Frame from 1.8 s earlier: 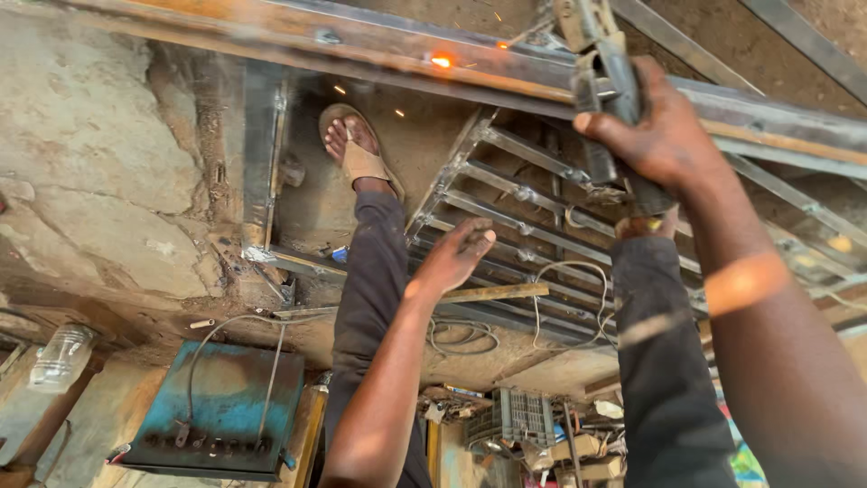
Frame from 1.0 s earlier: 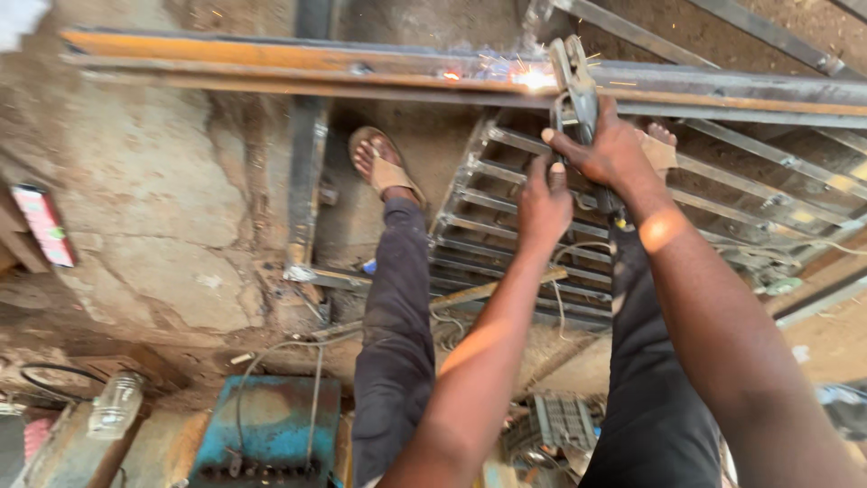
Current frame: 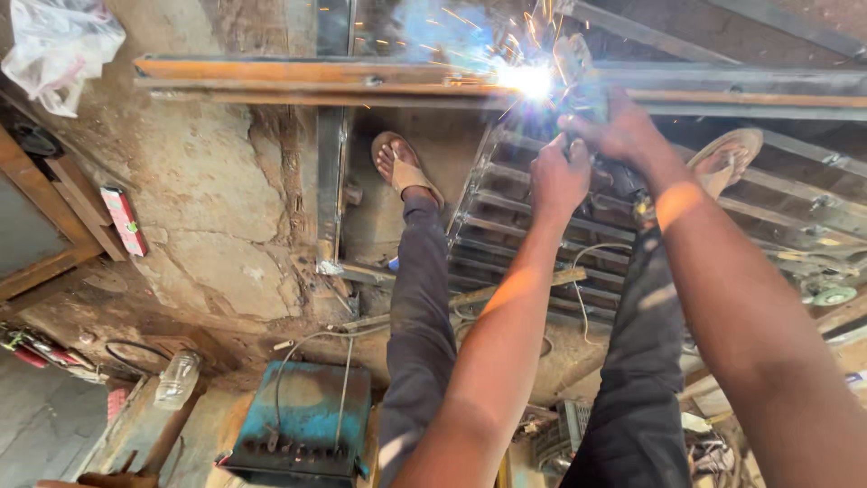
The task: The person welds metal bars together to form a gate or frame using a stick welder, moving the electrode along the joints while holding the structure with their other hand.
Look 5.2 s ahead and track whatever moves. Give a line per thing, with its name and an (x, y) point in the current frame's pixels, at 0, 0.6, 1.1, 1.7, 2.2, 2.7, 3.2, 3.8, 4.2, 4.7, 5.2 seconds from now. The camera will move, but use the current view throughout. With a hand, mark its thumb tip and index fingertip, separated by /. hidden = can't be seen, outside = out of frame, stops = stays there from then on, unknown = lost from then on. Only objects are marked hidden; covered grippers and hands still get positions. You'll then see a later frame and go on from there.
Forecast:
welding electrode holder: (585, 103) (591, 100) (596, 98) (598, 99) (598, 96) (635, 98) (682, 113) stops
left hand: (581, 144)/(575, 142) (588, 135)/(583, 135) (593, 134)/(585, 131) (594, 133)/(588, 136) (594, 134)/(589, 134) (626, 150)/(610, 139) (673, 152)/(661, 148) (676, 148)/(670, 157) (676, 148)/(671, 158) (670, 151)/(666, 158) (667, 149)/(652, 144)
right hand: (568, 124)/(584, 94) (571, 126)/(580, 101) (572, 123)/(606, 80) (575, 122)/(608, 91) (576, 123)/(608, 93) (607, 133)/(645, 88) (659, 134)/(667, 101) (651, 136)/(674, 101) (652, 137)/(674, 98) (655, 134)/(670, 102) (656, 136)/(662, 92)

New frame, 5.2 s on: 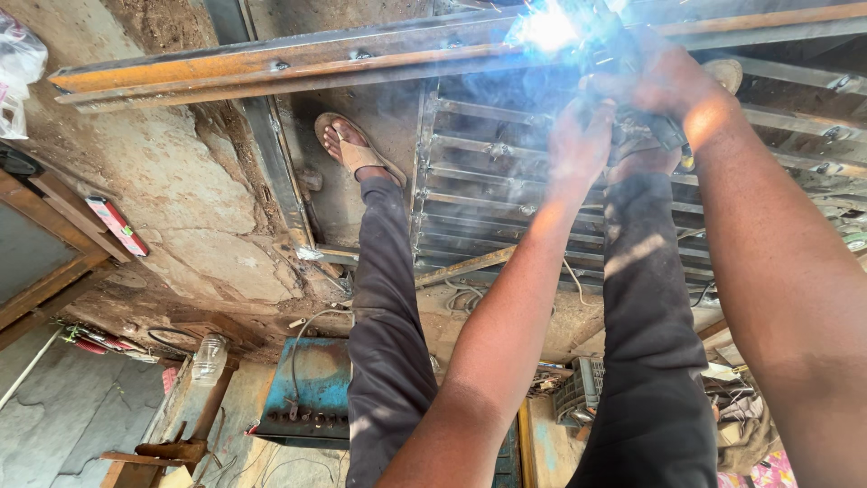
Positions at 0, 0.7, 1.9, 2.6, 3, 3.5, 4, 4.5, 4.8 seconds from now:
welding electrode holder: (620, 52) (614, 51) (673, 62) (690, 56) (694, 53) (693, 53) (692, 55) stops
left hand: (609, 101)/(597, 96) (607, 103)/(603, 99) (646, 121)/(631, 106) (682, 103)/(665, 120) (679, 101)/(669, 114) (678, 102)/(671, 121) (677, 103)/(669, 125) (675, 105)/(664, 118) (672, 108)/(660, 116)
right hand: (593, 88)/(602, 33) (589, 88)/(588, 58) (635, 96)/(694, 46) (661, 86)/(673, 53) (657, 88)/(686, 40) (660, 91)/(688, 38) (657, 93)/(689, 38) (662, 92)/(682, 47) (659, 95)/(690, 38)

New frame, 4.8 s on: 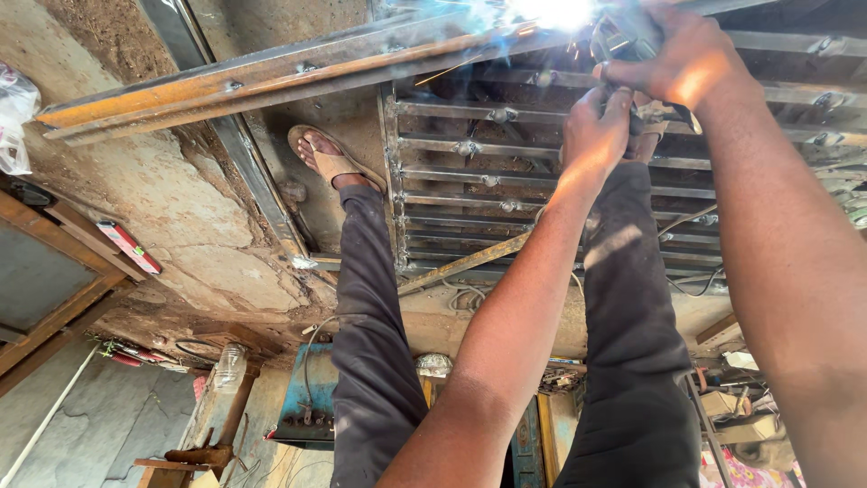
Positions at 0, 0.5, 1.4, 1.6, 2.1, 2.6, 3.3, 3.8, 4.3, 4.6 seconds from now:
welding electrode holder: (637, 38) (629, 51) (246, 107) (241, 100) (249, 90) (256, 89) (265, 91) (275, 93) (151, 84) (51, 77)
left hand: (625, 91)/(620, 100) (619, 104)/(601, 97) (263, 141)/(267, 143) (259, 131)/(265, 133) (277, 123)/(286, 119) (300, 135)/(310, 131) (309, 138)/(312, 127) (319, 145)/(316, 133) (246, 154)/(214, 120) (190, 145)/(167, 73)
right hand: (611, 79)/(640, 16) (597, 93)/(634, 41) (234, 135)/(254, 91) (229, 124)/(258, 93) (237, 123)/(254, 92) (245, 136)/(236, 71) (262, 144)/(245, 74) (263, 147)/(273, 90) (150, 144)/(150, 95) outside/(0, 78)

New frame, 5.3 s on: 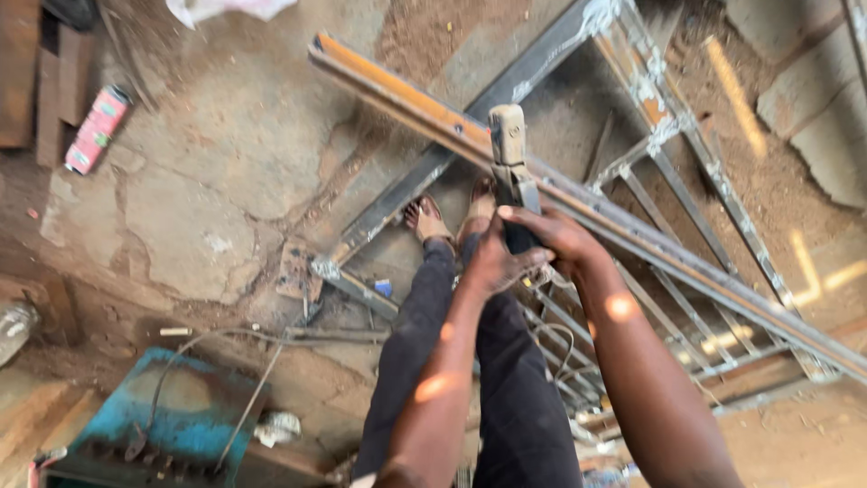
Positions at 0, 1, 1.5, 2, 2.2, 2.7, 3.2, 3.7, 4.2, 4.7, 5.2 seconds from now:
welding electrode holder: (513, 183) (563, 119) (605, 131) (611, 250) (617, 248) (563, 171) (519, 163) (501, 162) (583, 248) (478, 411) (458, 415)
left hand: (547, 257)/(515, 204) (555, 209)/(581, 166) (597, 231)/(595, 173) (539, 221)/(525, 197) (527, 116)/(513, 99) outside outside (601, 13)/outside outside (541, 136)/(488, 86) (471, 200)/(459, 159)
right hand: (511, 215)/(506, 217) (538, 153)/(574, 168) (579, 168)/(579, 164) (586, 255)/(585, 245) (605, 247)/(600, 241) (530, 163)/(541, 170) (492, 158)/(520, 168) (479, 164)/(491, 175) (557, 254)/(559, 253) (493, 404)/(469, 398) (456, 423)/(445, 392)

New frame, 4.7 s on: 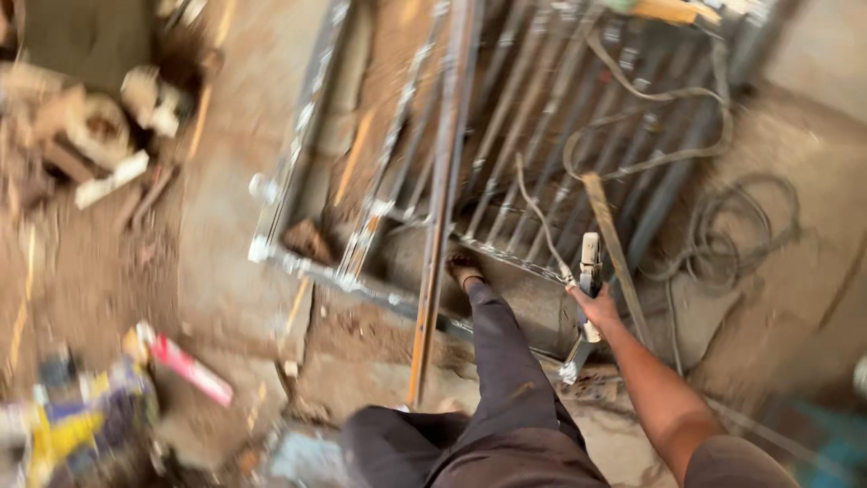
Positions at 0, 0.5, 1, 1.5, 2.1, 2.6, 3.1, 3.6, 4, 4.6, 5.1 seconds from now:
welding electrode holder: (591, 278) (572, 317) outside outside outside outside hidden hidden hidden outside outside
left hand: (326, 414)/(331, 417) (360, 420)/(358, 415) (322, 472)/(320, 458) outside/(429, 483) outside (423, 444)/(415, 433) (511, 415)/(502, 402) (530, 433)/(518, 405) (621, 484)/(620, 458) (524, 480)/(513, 460) outside/(482, 475)
right hand: (562, 284)/(593, 278) (558, 334)/(562, 323) outside outside outside outside unknown

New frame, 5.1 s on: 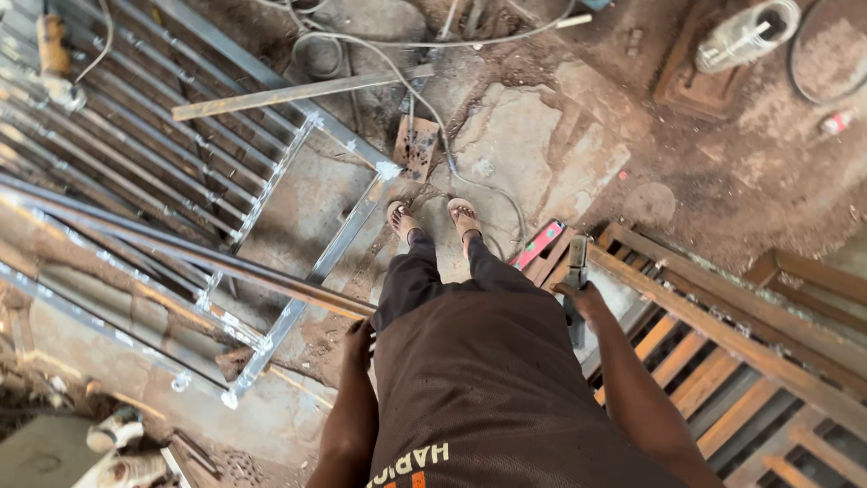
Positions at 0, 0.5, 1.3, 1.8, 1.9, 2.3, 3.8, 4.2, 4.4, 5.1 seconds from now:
welding electrode holder: (576, 282) (609, 278) (642, 206) (652, 213) (645, 219) (645, 219) (641, 187) (605, 113) (543, 150) (403, 256)
bunch of welding rods: hidden hidden hidden hidden hidden hidden (610, 57) (557, 157) (499, 203) (392, 248)
left hand: (371, 311)/(372, 312) (359, 203)/(357, 203) outside outside outside outside (580, 103)/(579, 109) (527, 198)/(518, 208) (481, 240)/(477, 251) (409, 274)/(422, 270)
right hand: (548, 278)/(569, 279) (578, 278)/(612, 276) (618, 205)/(646, 201) (625, 212)/(651, 209) (619, 218)/(645, 216) (619, 216)/(644, 217) (618, 197)/(636, 184) (616, 126)/(586, 119) (555, 175)/(530, 154) (417, 285)/(394, 250)

